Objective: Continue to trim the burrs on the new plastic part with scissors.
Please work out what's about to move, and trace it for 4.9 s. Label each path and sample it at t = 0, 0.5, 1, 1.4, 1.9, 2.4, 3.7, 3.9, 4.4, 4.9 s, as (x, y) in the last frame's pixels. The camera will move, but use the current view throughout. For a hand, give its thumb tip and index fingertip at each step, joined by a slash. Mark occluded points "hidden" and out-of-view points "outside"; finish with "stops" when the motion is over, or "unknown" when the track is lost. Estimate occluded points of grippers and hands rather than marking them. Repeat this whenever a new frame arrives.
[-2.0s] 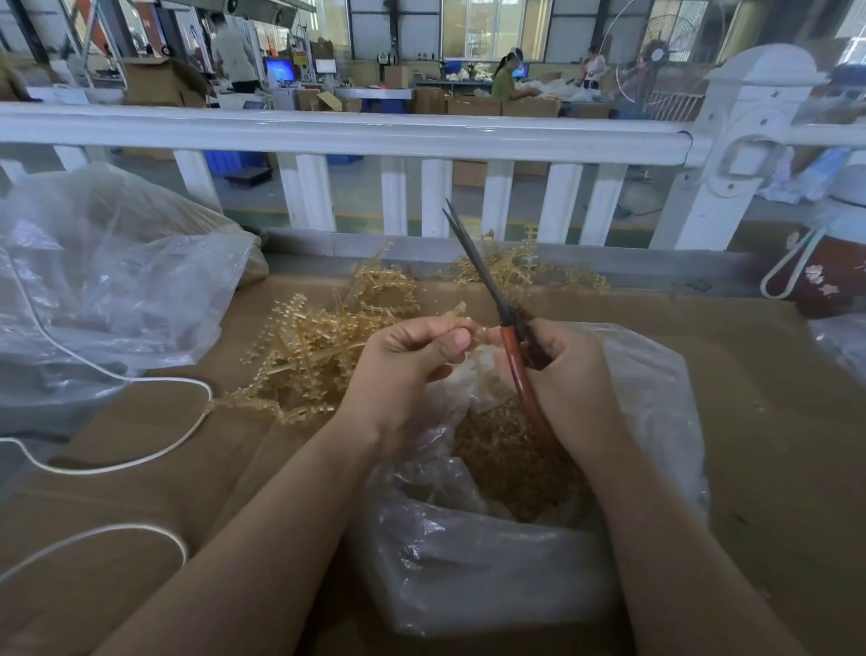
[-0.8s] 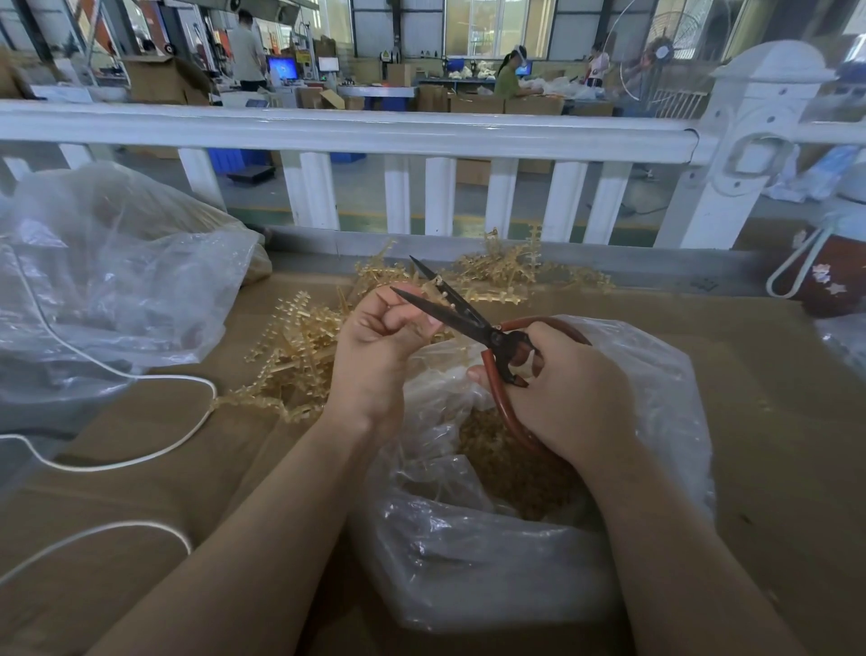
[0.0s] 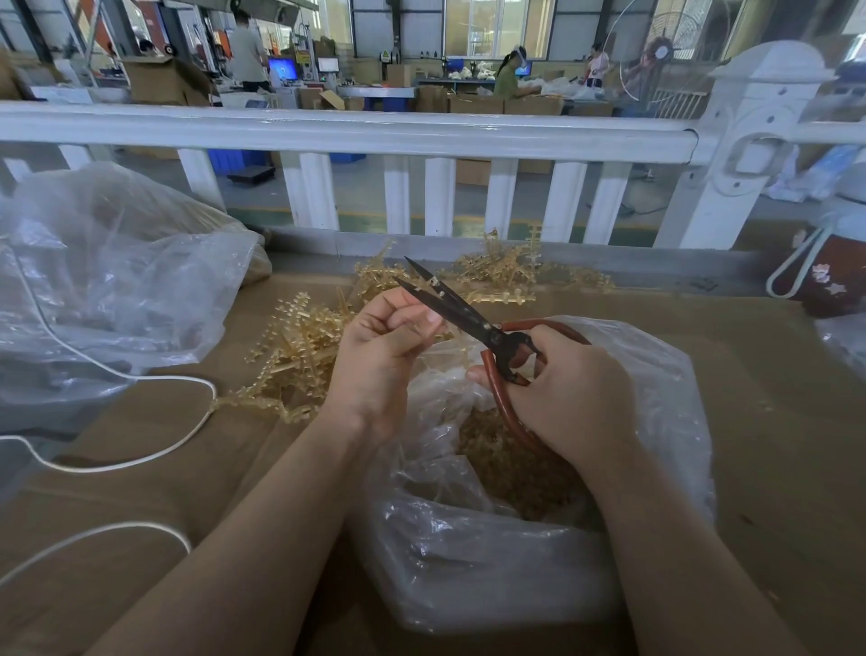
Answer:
golden branched plastic part: (449, 314) (459, 325) (460, 327) (456, 323) (452, 319) (474, 317) (468, 324) stops
left hand: (441, 321)/(434, 309) (453, 325)/(448, 319) (451, 324)/(445, 319) (439, 322)/(443, 322) (431, 314)/(434, 312) (459, 319)/(459, 319) (439, 316)/(450, 312) (439, 313)/(452, 306) stops
right hand: (471, 362)/(502, 357) (472, 363)/(502, 363) (476, 366)/(504, 364) (465, 373)/(498, 363) (480, 360)/(504, 370) (485, 351)/(501, 362) (460, 369)/(513, 369) (465, 365)/(512, 368) (469, 365)/(511, 378) (465, 370)/(512, 376)

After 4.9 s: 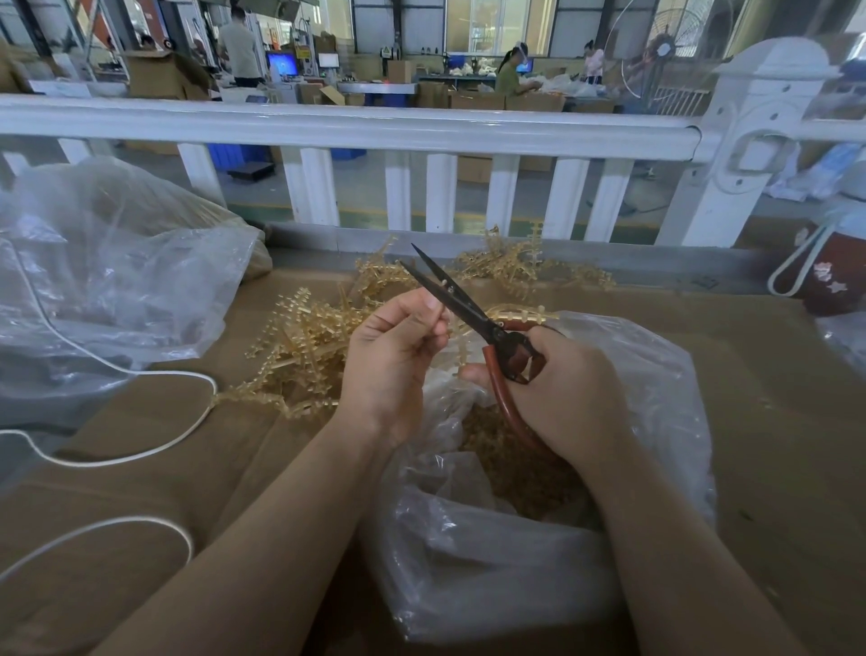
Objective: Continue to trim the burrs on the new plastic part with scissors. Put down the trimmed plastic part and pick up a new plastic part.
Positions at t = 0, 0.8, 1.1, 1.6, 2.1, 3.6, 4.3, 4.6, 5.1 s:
red-handled scissors: (498, 335) (500, 335) (501, 334) (492, 340) (546, 312) (557, 284) (585, 277) (578, 282) (515, 321)
golden branched plastic part: (468, 321) (467, 318) (469, 315) (446, 324) (409, 310) (448, 335) (460, 317) (336, 287) hidden
left hand: (441, 305)/(451, 306) (440, 303)/(452, 308) (440, 305)/(447, 307) (413, 298)/(428, 302) (367, 304)/(374, 306) (429, 303)/(434, 300) (464, 332)/(444, 283) (365, 293)/(323, 271) (341, 332)/(309, 289)
right hand: (465, 366)/(512, 373) (469, 365)/(499, 358) (468, 362)/(500, 351) (461, 365)/(502, 365) (504, 329)/(523, 336) (500, 352)/(522, 336) (521, 325)/(543, 319) (531, 318)/(536, 331) (502, 341)/(516, 353)

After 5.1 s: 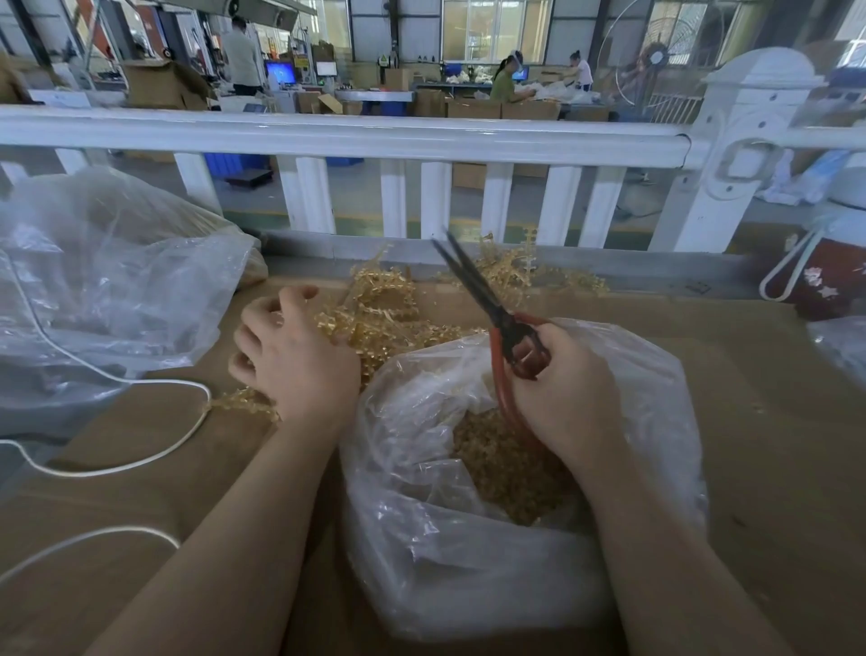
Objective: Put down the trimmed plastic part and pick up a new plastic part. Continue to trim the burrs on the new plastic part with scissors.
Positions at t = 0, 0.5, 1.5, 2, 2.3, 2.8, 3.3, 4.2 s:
red-handled scissors: (509, 327) (514, 323) (523, 321) (513, 298) (538, 297) (570, 288) (567, 286) (563, 286)
golden branched plastic part: (433, 334) (440, 333) (454, 332) (474, 330) (485, 346) (483, 320) (492, 315) (494, 326)
left hand: (337, 339)/(304, 296) (439, 317)/(459, 321) (432, 303)/(435, 293) (493, 310)/(489, 288) (516, 311)/(520, 294) (433, 289)/(434, 293) (487, 348)/(484, 319) (478, 325)/(487, 318)
right hand: (496, 347)/(510, 359) (517, 343)/(527, 349) (532, 334)/(535, 347) (467, 334)/(483, 331) (493, 333)/(498, 328) (505, 324)/(528, 329) (503, 325)/(522, 326) (510, 329)/(512, 321)

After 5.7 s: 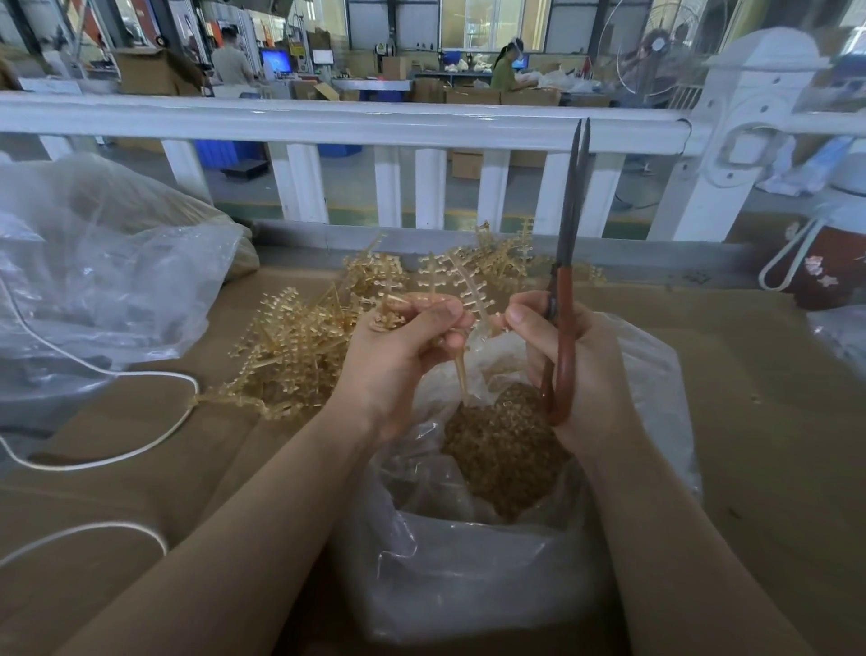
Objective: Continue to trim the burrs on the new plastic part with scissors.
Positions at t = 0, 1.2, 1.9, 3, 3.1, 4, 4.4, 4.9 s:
red-handled scissors: (562, 273) (530, 282) (520, 284) (495, 316) (492, 319) (484, 327) stops
golden branched plastic part: (457, 300) (433, 314) (426, 305) (393, 270) (389, 266) (385, 269) stops
left hand: (462, 309)/(464, 315) (482, 334)/(484, 346) (470, 325)/(471, 324) (425, 293)/(439, 299) (419, 288)/(434, 297) (425, 296)/(446, 307) (416, 300)/(437, 314) (421, 306)/(438, 320)
right hand: (513, 316)/(511, 307) (482, 334)/(492, 320) (466, 343)/(487, 329) (448, 352)/(486, 334) (454, 360)/(489, 340) (444, 372)/(486, 349) (439, 375)/(485, 350) (449, 370)/(494, 354)

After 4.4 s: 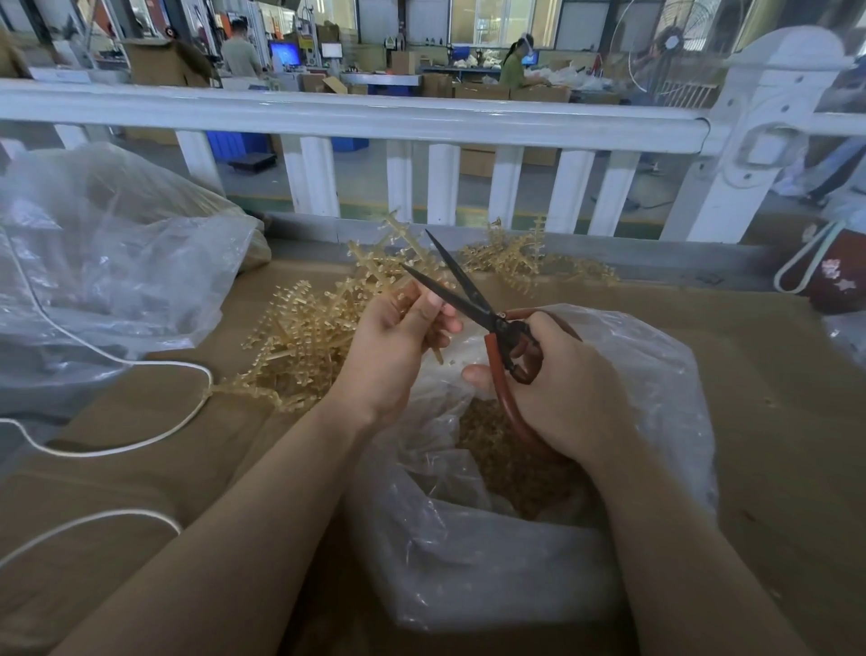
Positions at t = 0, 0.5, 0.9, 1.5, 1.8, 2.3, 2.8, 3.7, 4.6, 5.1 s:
red-handled scissors: (499, 326) (500, 327) (500, 328) (500, 330) (500, 329) (500, 332) (500, 330) (502, 327) (506, 328) (526, 330)
golden branched plastic part: (398, 264) (399, 264) (397, 262) (393, 262) (393, 261) (388, 262) (398, 264) (396, 264) (386, 269) (407, 292)
left hand: (433, 295)/(454, 309) (438, 300)/(455, 315) (434, 298)/(453, 317) (435, 299)/(446, 318) (435, 298)/(440, 312) (433, 299)/(443, 310) (433, 309)/(444, 321) (445, 302)/(449, 307) (427, 297)/(441, 300) (466, 344)/(459, 349)
right hand: (457, 370)/(501, 346) (467, 365)/(510, 351) (470, 361)/(512, 352) (474, 358)/(514, 354) (469, 358)/(512, 351) (476, 361)/(510, 350) (476, 357)/(514, 356) (472, 360)/(501, 339) (471, 352)/(513, 343) (517, 359)/(547, 345)

